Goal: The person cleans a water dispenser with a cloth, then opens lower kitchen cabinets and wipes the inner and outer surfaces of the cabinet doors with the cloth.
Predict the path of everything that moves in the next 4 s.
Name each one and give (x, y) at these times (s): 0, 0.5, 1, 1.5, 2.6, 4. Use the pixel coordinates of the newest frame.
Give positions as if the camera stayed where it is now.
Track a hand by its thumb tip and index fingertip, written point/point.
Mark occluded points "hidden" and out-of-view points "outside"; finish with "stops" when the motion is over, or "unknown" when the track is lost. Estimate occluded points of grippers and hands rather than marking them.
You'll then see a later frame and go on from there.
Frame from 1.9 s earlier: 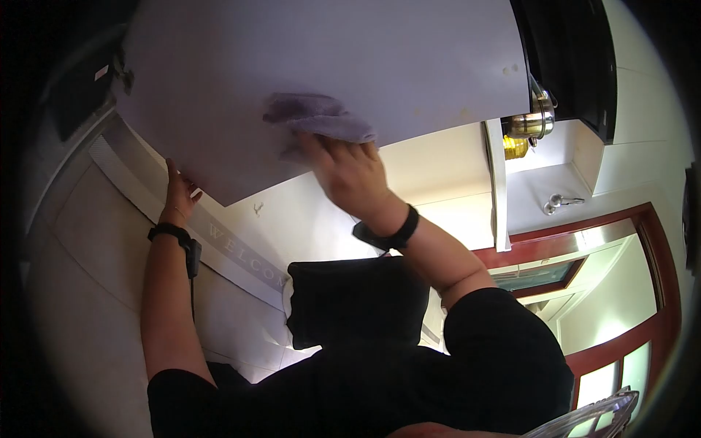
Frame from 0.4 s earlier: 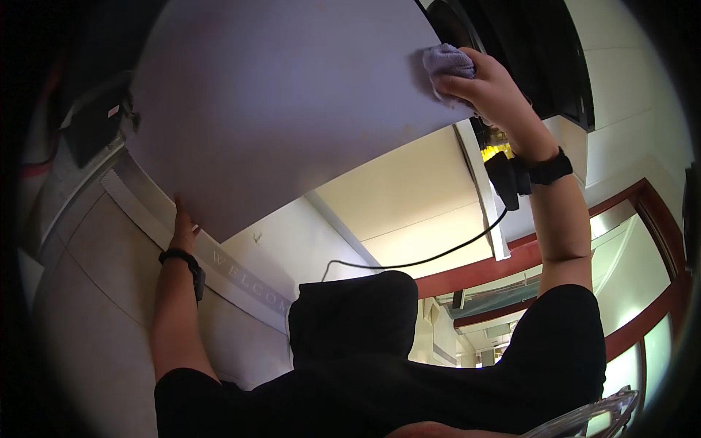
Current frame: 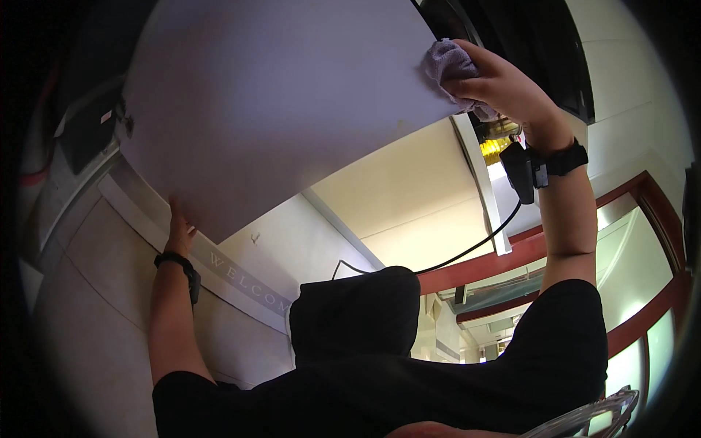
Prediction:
purple cleaning cloth: (451, 71) (441, 44) (446, 75) (438, 68) (436, 72) (453, 103)
right hand: (445, 78)/(439, 56) (417, 34)/(433, 56) (435, 91)/(436, 54) (428, 80)/(437, 48) (429, 58)/(437, 48) (451, 72)/(445, 61)

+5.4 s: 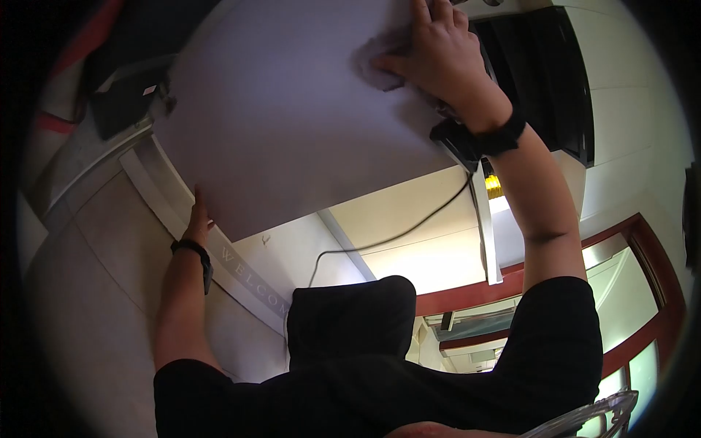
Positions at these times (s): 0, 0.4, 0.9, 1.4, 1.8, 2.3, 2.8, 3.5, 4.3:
purple cleaning cloth: (394, 64) (400, 56) (396, 56) (435, 75) (402, 146) (267, 209) (344, 154) (373, 137) (269, 232)
cream cabinet door with grey inner face: (301, 109) (298, 111) (297, 112) (297, 115) (305, 109) (312, 114) (309, 112) (303, 148) (312, 144)
right hand: (395, 51)/outside (401, 39)/outside (401, 40)/outside (449, 50)/(453, 12) (423, 134)/(433, 88) (264, 207)/(254, 181) (353, 155)/(340, 127) (371, 118)/(377, 79) (232, 246)/(228, 242)

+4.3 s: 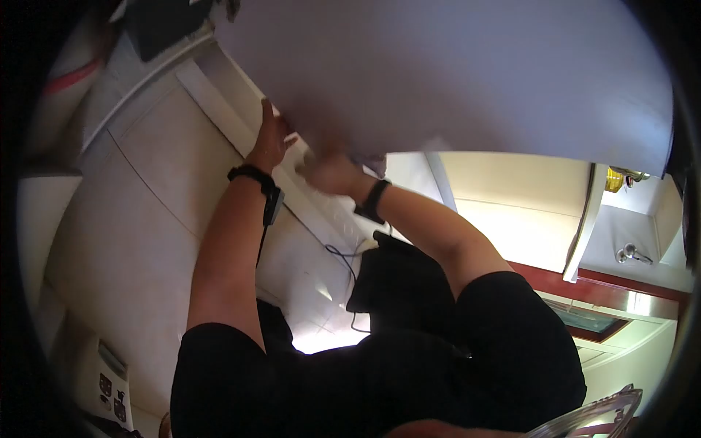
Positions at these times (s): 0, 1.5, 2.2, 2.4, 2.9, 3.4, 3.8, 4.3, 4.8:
purple cleaning cloth: (356, 162) hidden (592, 40) (586, 48) (594, 48) (588, 10) outside hidden hidden
cream cabinet door with black top trim: hidden outside (579, 17) (572, 27) (583, 28) (565, 16) (564, 3) (563, 1) (569, 5)

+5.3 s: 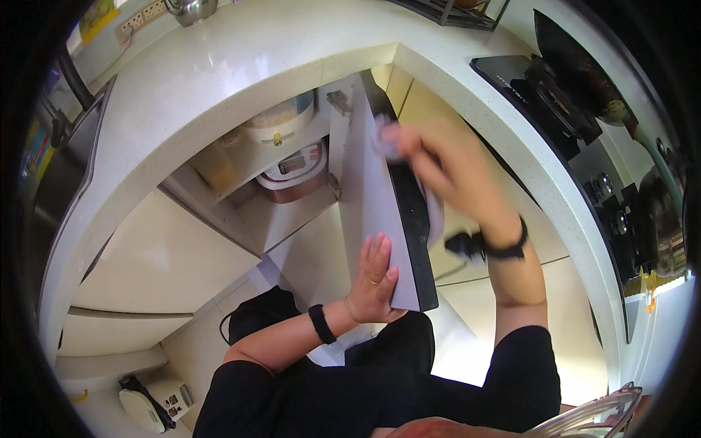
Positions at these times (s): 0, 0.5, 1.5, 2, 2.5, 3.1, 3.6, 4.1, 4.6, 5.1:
purple cleaning cloth: (389, 139) (363, 82) (453, 261) (400, 155) (434, 236) (437, 256) (381, 131) (423, 195) (469, 270) (386, 178)
cream cabinet door with black top trim: (378, 195) (375, 196) (391, 195) (394, 197) (389, 189) (386, 189) (395, 194) stops
left hand: (411, 298)/(397, 266) (410, 302)/(396, 268) (437, 289)/(432, 255) (439, 289)/(431, 258) (436, 291)/(432, 259) (435, 291)/(425, 259) (450, 277)/(448, 253) (451, 266)/(457, 248) (450, 265)/(457, 249) (455, 264)/(458, 247)
right hand: (418, 152)/(411, 144) (370, 94)/(365, 89) (472, 295)/(465, 291) (425, 178)/(422, 176) (457, 247)/(455, 251) (457, 269)/(457, 273) (408, 153)/(393, 148) (440, 215)/(431, 206) (480, 287)/(464, 266) (424, 177)/(418, 171)

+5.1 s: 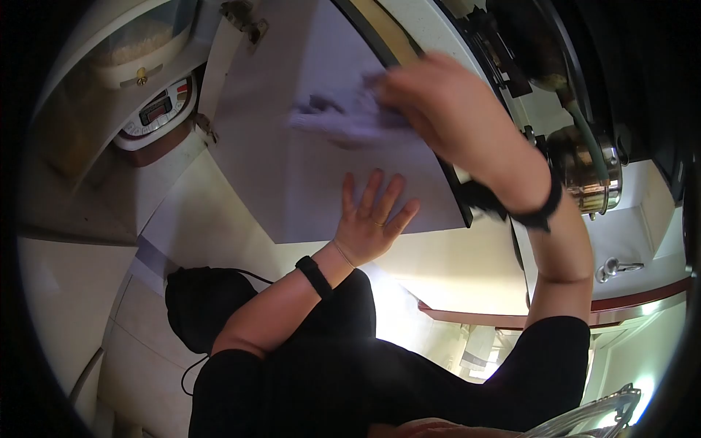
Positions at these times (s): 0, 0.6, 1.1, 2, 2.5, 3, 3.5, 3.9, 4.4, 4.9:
purple cleaning cloth: (348, 115) (363, 134) (362, 143) (444, 204) (432, 155) (424, 171) (422, 157) (429, 166) (447, 147) (453, 154)
cream cabinet door with black top trim: (312, 131) (314, 132) (301, 119) (339, 103) (355, 106) (359, 104) (359, 101) (361, 99) (360, 100) (355, 100)
left hand: (397, 211)/(415, 196) (403, 219)/(418, 203) (414, 217)/(414, 180) (389, 213)/(395, 171) (351, 177)/(370, 148) (350, 174)/(373, 150) (351, 174)/(375, 149) (350, 174)/(373, 149) (352, 175)/(374, 148) (356, 178)/(369, 150)
right hand: (412, 118)/(405, 110) (412, 105)/(392, 91) (398, 78)/(380, 71) (478, 227)/(487, 222) (423, 150)/(448, 154) (429, 181)/(436, 173) (421, 170)/(427, 161) (430, 175)/(437, 172) (441, 165)/(452, 159) (452, 169)/(458, 163)

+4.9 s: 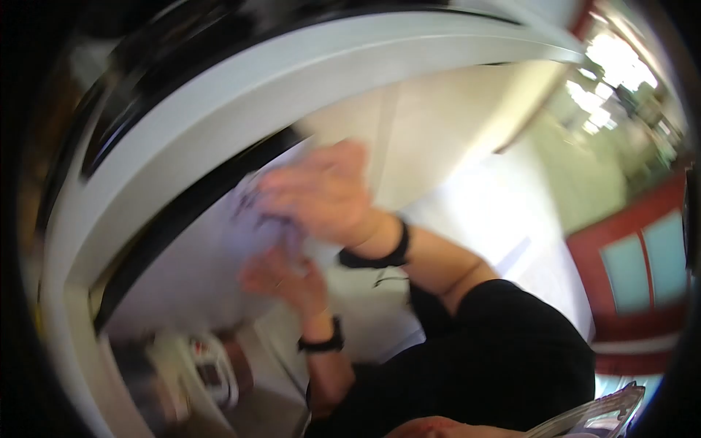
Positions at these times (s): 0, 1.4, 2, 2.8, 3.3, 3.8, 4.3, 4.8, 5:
purple cleaning cloth: (263, 203) (298, 162) (326, 181) (335, 183) (330, 190) (333, 200) (324, 203) (275, 253) (257, 283)
cream cabinet door with black top trim: (208, 257) (217, 236) (218, 236) (231, 233) (223, 269) (221, 281) (221, 274) (196, 293) (192, 305)
left hand: (297, 258)/(264, 251) (300, 252)/(271, 238) (301, 254)/(273, 239) (340, 231)/(321, 203) (329, 229)/(305, 209) (309, 235)/(299, 219) (284, 237)/(278, 238) (204, 287)/(201, 290) (184, 312)/(183, 309)
right hand: (289, 199)/(276, 199) (318, 171)/(311, 167) (333, 170)/(333, 157) (330, 176)/(317, 141) (323, 167)/(308, 153) (328, 164)/(315, 144) (342, 148)/(325, 133) (300, 191)/(307, 118) (320, 212)/(308, 145)

